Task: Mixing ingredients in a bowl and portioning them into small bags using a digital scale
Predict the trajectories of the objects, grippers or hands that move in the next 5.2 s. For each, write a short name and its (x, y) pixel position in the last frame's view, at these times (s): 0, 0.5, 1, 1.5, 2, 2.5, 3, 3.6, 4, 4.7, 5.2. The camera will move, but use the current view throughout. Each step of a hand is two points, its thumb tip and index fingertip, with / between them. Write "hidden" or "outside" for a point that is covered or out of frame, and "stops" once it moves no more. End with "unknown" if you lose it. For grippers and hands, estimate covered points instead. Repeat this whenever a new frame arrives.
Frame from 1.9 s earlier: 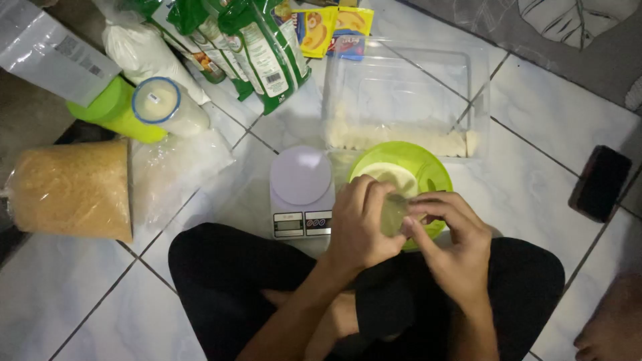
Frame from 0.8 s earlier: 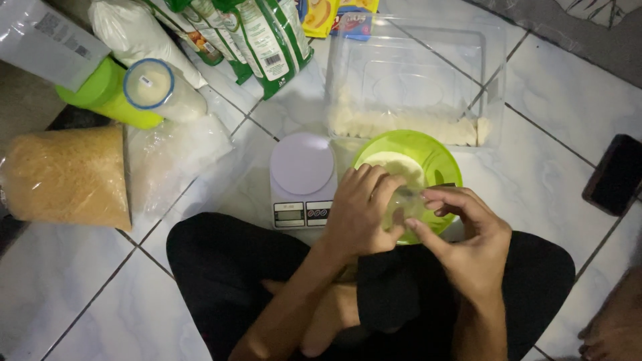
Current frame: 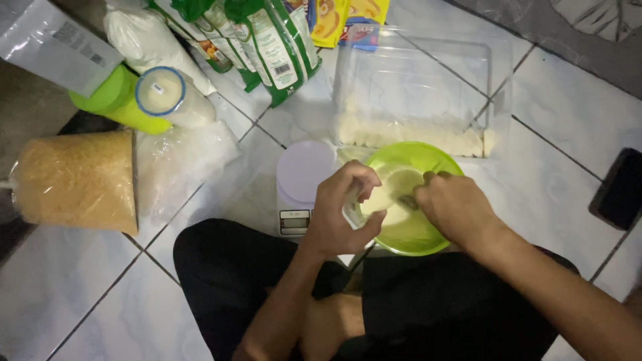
small clear plastic bag: (355, 208) (344, 205) (348, 209) (348, 202) (370, 203) (397, 201) (411, 194) (378, 197) (354, 202) (340, 188) (353, 191)
metal spoon: (409, 202) (402, 198) (399, 199) (397, 199) (454, 193) (465, 183) (446, 174) (455, 147) (399, 181) (392, 200) (417, 202)
left hand: (386, 210)/(378, 183) (376, 204)/(363, 178) (379, 209)/(371, 180) (362, 204)/(360, 177) (369, 212)/(372, 179) (390, 210)/(392, 169) (419, 204)/(417, 178) (375, 213)/(387, 195) (352, 219)/(371, 191) (343, 197)/(350, 176) (356, 205)/(354, 181)
right hand: (429, 196)/(429, 202) (424, 198)/(427, 208) (415, 195)/(422, 203) (424, 198)/(425, 198) (495, 203)/(486, 189) (511, 184)/(503, 181) (511, 174)/(482, 167) (507, 174)/(493, 144) (419, 183)/(417, 184) (426, 203)/(428, 212) (450, 213)/(441, 201)

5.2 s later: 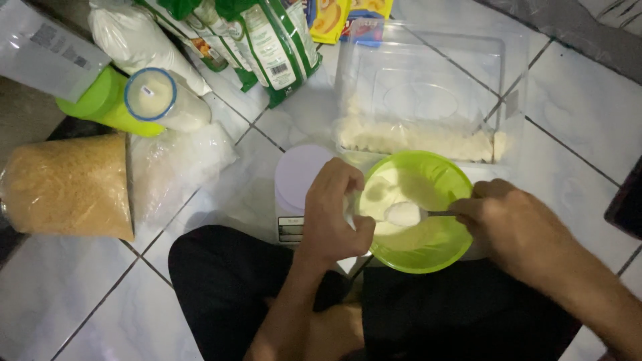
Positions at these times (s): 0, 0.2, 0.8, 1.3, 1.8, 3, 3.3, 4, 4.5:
small clear plastic bag: (354, 204) (363, 204) (407, 207) (416, 208) (395, 237) (314, 181) (307, 179) stops
metal spoon: (423, 214) (453, 210) (464, 198) (447, 183) (520, 153) (433, 199) (430, 199) (420, 205) (416, 202)
left hand: (357, 220)/(355, 196) (358, 219)/(360, 195) (398, 228)/(403, 196) (412, 228)/(420, 199) (391, 226)/(417, 220) (304, 174)/(304, 177) (285, 172)/(273, 160) (264, 168)/(257, 164) (260, 167)/(257, 167)
right hand: (458, 224)/(448, 210) (500, 219)/(482, 209) (514, 190)/(508, 187) (555, 171)/(497, 162) (573, 165)/(565, 144) (472, 208)/(467, 194) (471, 210)/(465, 194) (459, 210)/(442, 194) (451, 198)/(449, 202)

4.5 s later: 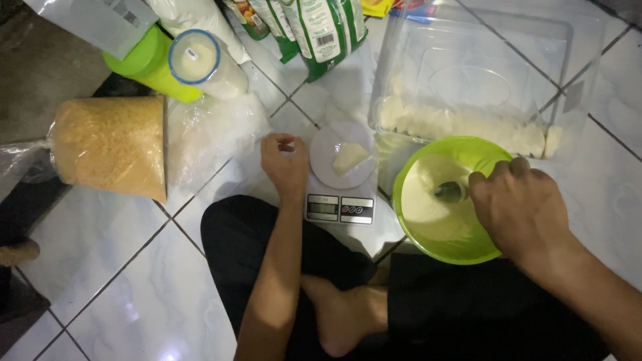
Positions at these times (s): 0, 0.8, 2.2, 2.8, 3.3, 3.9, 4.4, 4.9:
small clear plastic bag: (345, 157) (345, 157) (343, 156) (349, 142) (425, 208) (439, 183) (436, 178) (432, 179)
metal spoon: (453, 192) (450, 190) (483, 184) stops
left hand: (295, 141)/(291, 141) (300, 140)/(300, 138) (319, 139)/(316, 140) (330, 135)/(340, 125) (417, 184)/(416, 175) (434, 192)/(418, 163) (433, 192)/(431, 155) (423, 191)/(428, 154)
right hand: (494, 190)/(490, 194) (479, 201)/(473, 184) (485, 186)/(489, 188) (482, 195)/(489, 181) (439, 188)/(450, 184) (474, 180)/(505, 192) (468, 175)/(476, 175) (463, 176)/(466, 178)

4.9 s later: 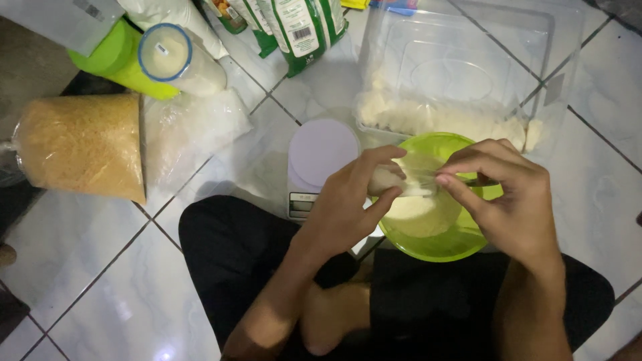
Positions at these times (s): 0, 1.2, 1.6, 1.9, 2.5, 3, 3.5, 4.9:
small clear plastic bag: (403, 182) (400, 180) (399, 180) (400, 180) (399, 181) (410, 198) (430, 198) (326, 163)
left hand: (397, 192)/(401, 154) (394, 187)/(396, 151) (392, 185)/(394, 151) (392, 184)/(395, 151) (396, 187)/(395, 154) (422, 200)/(423, 184) (422, 193)/(425, 187) (319, 153)/(317, 156)
right hand: (437, 176)/(440, 178) (429, 174)/(432, 174) (431, 171)/(438, 171) (430, 174)/(434, 174) (429, 174)/(435, 173) (426, 194)/(430, 190) (506, 201)/(501, 151) (464, 170)/(466, 162)

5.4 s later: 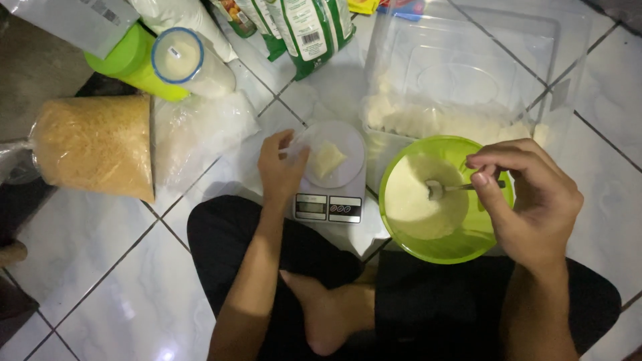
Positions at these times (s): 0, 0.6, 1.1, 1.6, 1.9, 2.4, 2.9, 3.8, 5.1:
small clear plastic bag: (323, 157) (323, 157) (323, 157) (323, 157) (323, 157) (323, 157) (323, 155) (414, 218) (405, 180)
left hand: (304, 150)/(291, 132) (301, 143)/(284, 128) (301, 144)/(290, 132) (299, 144)/(290, 136) (297, 145)/(290, 137) (296, 144)/(289, 136) (298, 145)/(292, 134) (418, 232)/(423, 211) (396, 196)/(394, 161)
right hand: (475, 166)/(475, 162) (473, 165)/(474, 162) (473, 165)/(473, 161) (474, 168)/(473, 160) (475, 167)/(474, 162) (473, 168)/(473, 162) (472, 166)/(472, 160) (421, 220)/(433, 221) (446, 182)/(457, 193)

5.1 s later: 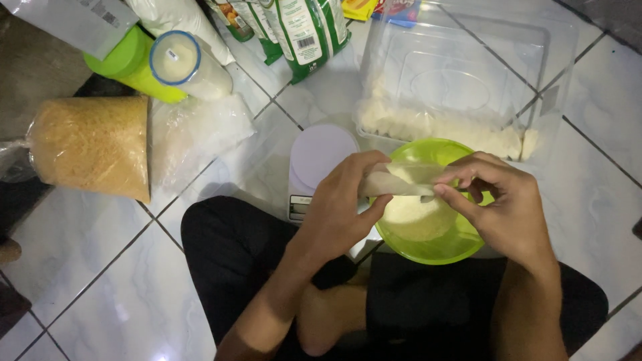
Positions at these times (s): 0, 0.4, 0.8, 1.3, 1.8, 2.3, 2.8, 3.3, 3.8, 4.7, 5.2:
small clear plastic bag: (396, 182) (394, 182) (393, 183) (392, 183) (416, 192) (420, 209) (333, 161) stops
left hand: (387, 197)/(385, 162) (381, 194)/(382, 161) (381, 195)/(383, 162) (380, 194)/(381, 158) (400, 198)/(394, 172) (434, 219)/(440, 193) (328, 150)/(335, 148) (325, 153)/(322, 151) (305, 142)/(291, 127) stops
right hand: (437, 184)/(447, 194) (430, 187)/(432, 185) (429, 187)/(430, 185) (430, 185)/(432, 181) (457, 186)/(461, 192) (419, 208)/(431, 198) (470, 185)/(484, 158) (449, 180)/(454, 159) (451, 177)/(454, 155) (451, 178)/(456, 158) (450, 178)/(452, 159)

